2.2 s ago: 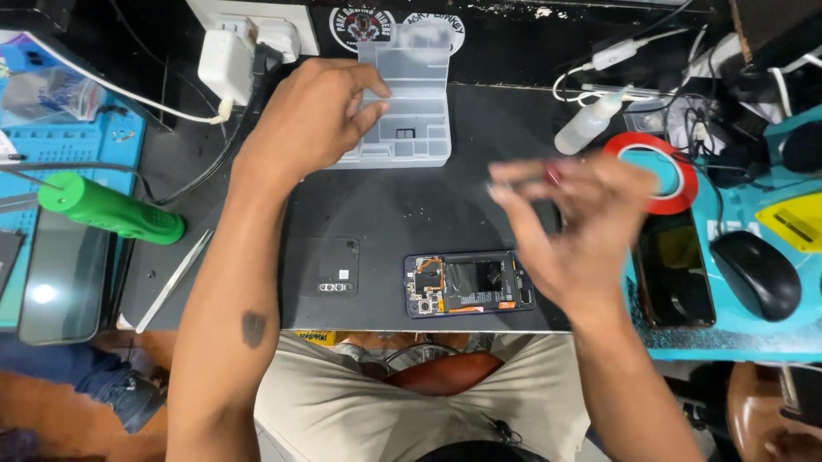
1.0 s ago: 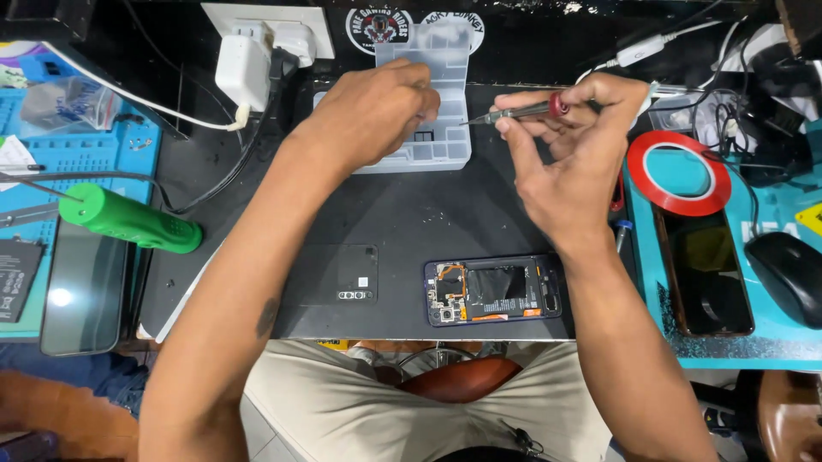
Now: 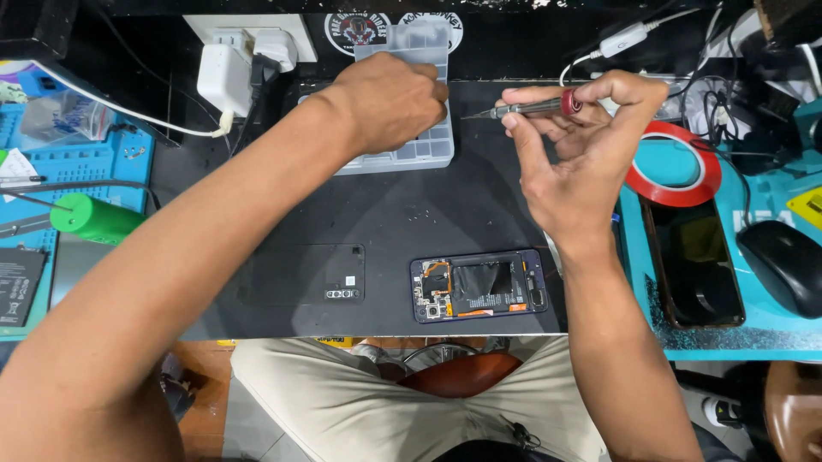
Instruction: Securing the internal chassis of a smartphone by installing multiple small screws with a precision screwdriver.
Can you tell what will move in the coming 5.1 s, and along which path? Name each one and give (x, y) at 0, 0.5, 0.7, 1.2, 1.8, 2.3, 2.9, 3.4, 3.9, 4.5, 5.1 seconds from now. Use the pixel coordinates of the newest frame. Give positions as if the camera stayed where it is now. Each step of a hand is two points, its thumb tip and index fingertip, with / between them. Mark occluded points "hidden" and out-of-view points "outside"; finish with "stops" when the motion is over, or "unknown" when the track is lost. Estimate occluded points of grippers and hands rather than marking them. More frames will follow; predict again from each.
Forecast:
precision screwdriver with red cap: (529, 108) (556, 137) (589, 217) (584, 232) (584, 243) (590, 240) (580, 243) (569, 244) (573, 245) (574, 249) (570, 240)
left hand: (405, 109)/(410, 125) (414, 116)/(417, 104) (483, 196)/(478, 190) (496, 224)/(486, 221) (497, 229)/(489, 226) (502, 233)/(495, 228) (502, 238)/(494, 234) (491, 249)/(517, 246) (496, 254)/(522, 250) (503, 258)/(530, 253) (496, 257)/(531, 251)
right hand: (512, 109)/(583, 106) (545, 136)/(627, 136) (569, 210)/(670, 231) (563, 224)/(662, 251) (558, 238)/(651, 251) (569, 250)/(666, 251) (569, 248)/(648, 250) (554, 256)/(601, 247) (559, 259)/(606, 245) (562, 261)/(608, 249) (560, 254)/(599, 239)

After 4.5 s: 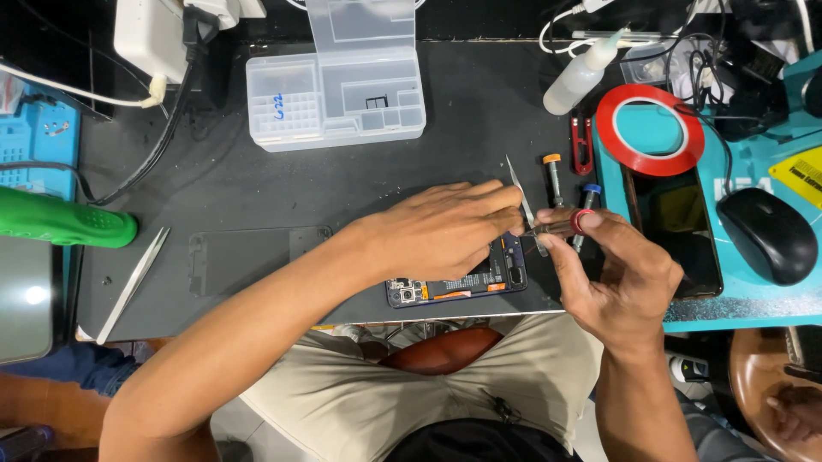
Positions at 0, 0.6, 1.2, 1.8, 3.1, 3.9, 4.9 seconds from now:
precision screwdriver with red cap: (556, 227) (552, 219) (551, 215) (568, 220) (652, 293) (555, 403) (478, 412)
left hand: (482, 238)/(510, 232) (474, 237)/(511, 230) (475, 232)/(505, 234) (497, 236)/(512, 228) (481, 301)/(472, 302) (482, 360)/(466, 371) (421, 365)/(417, 390)
right hand: (543, 241)/(592, 227) (541, 234)/(583, 216) (525, 233)/(579, 199) (556, 233)/(620, 209) (608, 289)/(730, 306) (585, 408)/(519, 373) (497, 429)/(461, 389)

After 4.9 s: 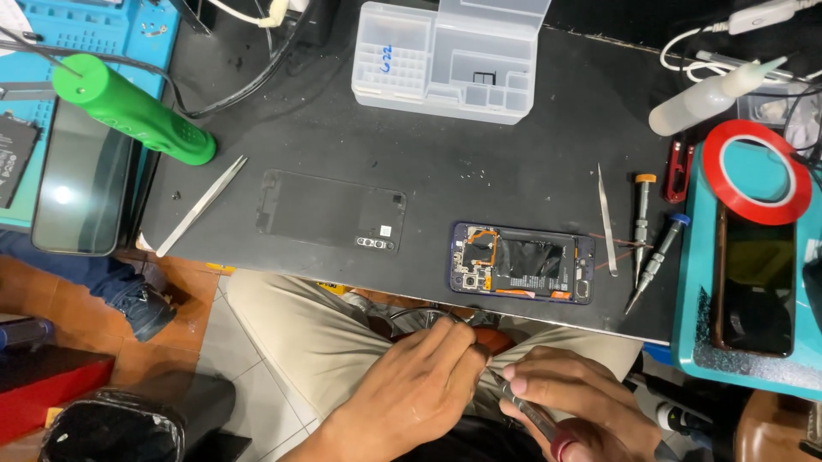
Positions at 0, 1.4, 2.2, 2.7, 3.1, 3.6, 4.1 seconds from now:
precision screwdriver with red cap: (533, 413) (516, 216) (501, 210) (493, 201) (497, 206) (499, 215) (542, 225)
left hand: (467, 352)/(457, 375) (438, 222)/(447, 221) (428, 233)/(445, 228) (437, 233)/(440, 236) (439, 234)/(440, 238) (427, 203)/(442, 181) (441, 172)/(464, 166)
right hand: (558, 435)/(512, 386) (502, 232)/(574, 214) (468, 222)/(521, 222) (467, 213)/(523, 188) (470, 218)/(525, 193) (471, 226)/(513, 204) (515, 234)/(583, 215)

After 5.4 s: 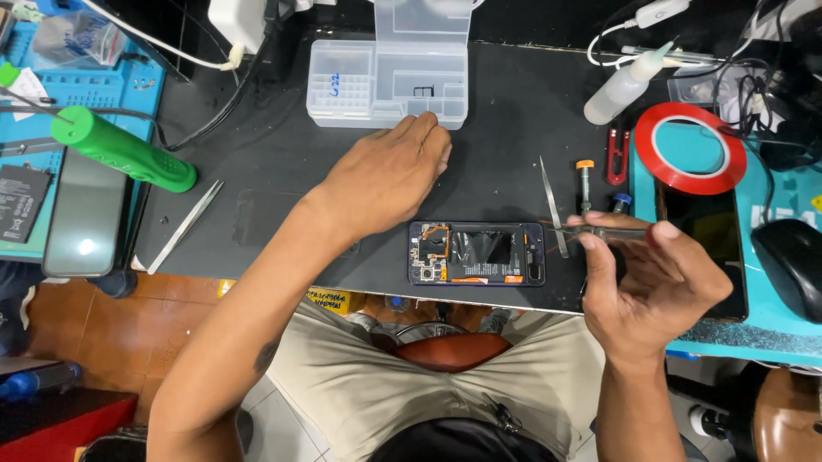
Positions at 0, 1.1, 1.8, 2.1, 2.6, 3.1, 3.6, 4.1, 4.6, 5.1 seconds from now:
precision screwdriver with red cap: (606, 232) (622, 218) (605, 218) (592, 224) (572, 210) (567, 194) (565, 195) (559, 200) (573, 205) (570, 210)
left hand: (435, 158)/(430, 159) (528, 204)/(518, 204) (523, 214)/(516, 212) (522, 214)/(514, 213) (491, 213)/(525, 225) (488, 188)/(516, 187) (411, 160)/(414, 170) (415, 162)/(421, 177) (428, 168)/(422, 163) (494, 177)/(474, 175)
right hand: (590, 233)/(663, 238) (611, 214)/(690, 240) (596, 211)/(665, 228) (571, 213)/(648, 222) (557, 220)/(610, 204) (539, 210)/(597, 181) (563, 196)/(607, 183) (554, 213)/(598, 192) (542, 214)/(597, 205) (553, 226)/(602, 204)

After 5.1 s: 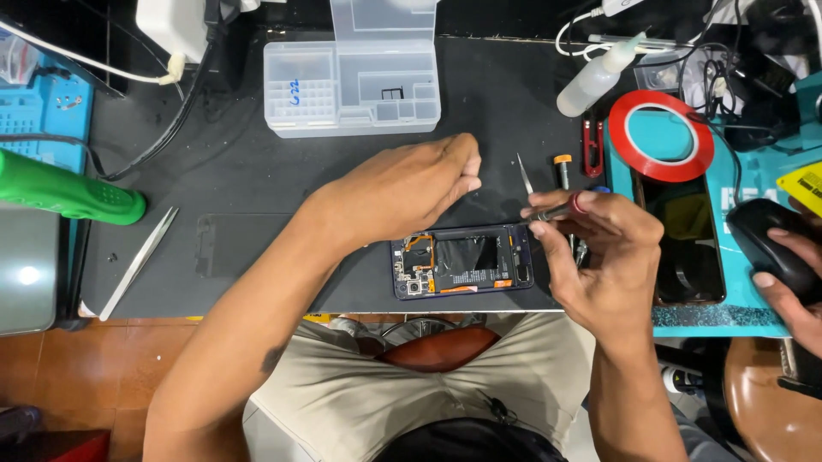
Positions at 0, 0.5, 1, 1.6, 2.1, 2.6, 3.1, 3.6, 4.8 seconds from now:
precision screwdriver with red cap: (555, 212) (591, 216) (571, 216) (567, 218) (572, 222) (567, 222) (571, 214) (560, 218) (562, 216)
left hand: (473, 182)/(453, 181) (495, 211)/(490, 212) (500, 214)/(492, 214) (498, 217)/(495, 215) (465, 153)/(466, 139) (438, 128)/(442, 115) (371, 173)/(381, 184) (376, 177)/(385, 188) (481, 191)/(454, 184)
right hand: (538, 228)/(588, 205) (562, 209)/(663, 226) (555, 214)/(636, 222) (545, 222)/(632, 223) (557, 233)/(611, 211) (554, 237)/(600, 207) (536, 221)/(615, 208) (536, 228)/(592, 218) (539, 232)/(596, 207)

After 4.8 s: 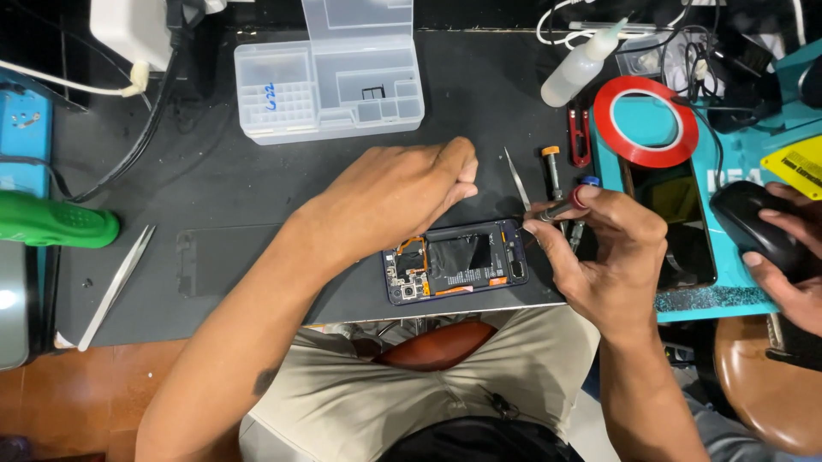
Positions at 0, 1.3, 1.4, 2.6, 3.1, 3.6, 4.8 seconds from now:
precision screwdriver with red cap: (555, 209) (567, 225) (590, 227) (585, 248) (569, 254) (565, 249) (565, 246)
left hand: (471, 188)/(443, 183) (496, 220)/(472, 216) (495, 224)/(485, 216) (454, 162)/(456, 139) (416, 141)/(416, 119) (368, 186)/(374, 197) (474, 198)/(447, 192)
right hand: (532, 227)/(588, 199) (533, 222)/(632, 222) (560, 256)/(580, 219) (558, 262)/(643, 253) (554, 274)/(596, 251) (559, 262)/(598, 234) (544, 268)/(592, 236)

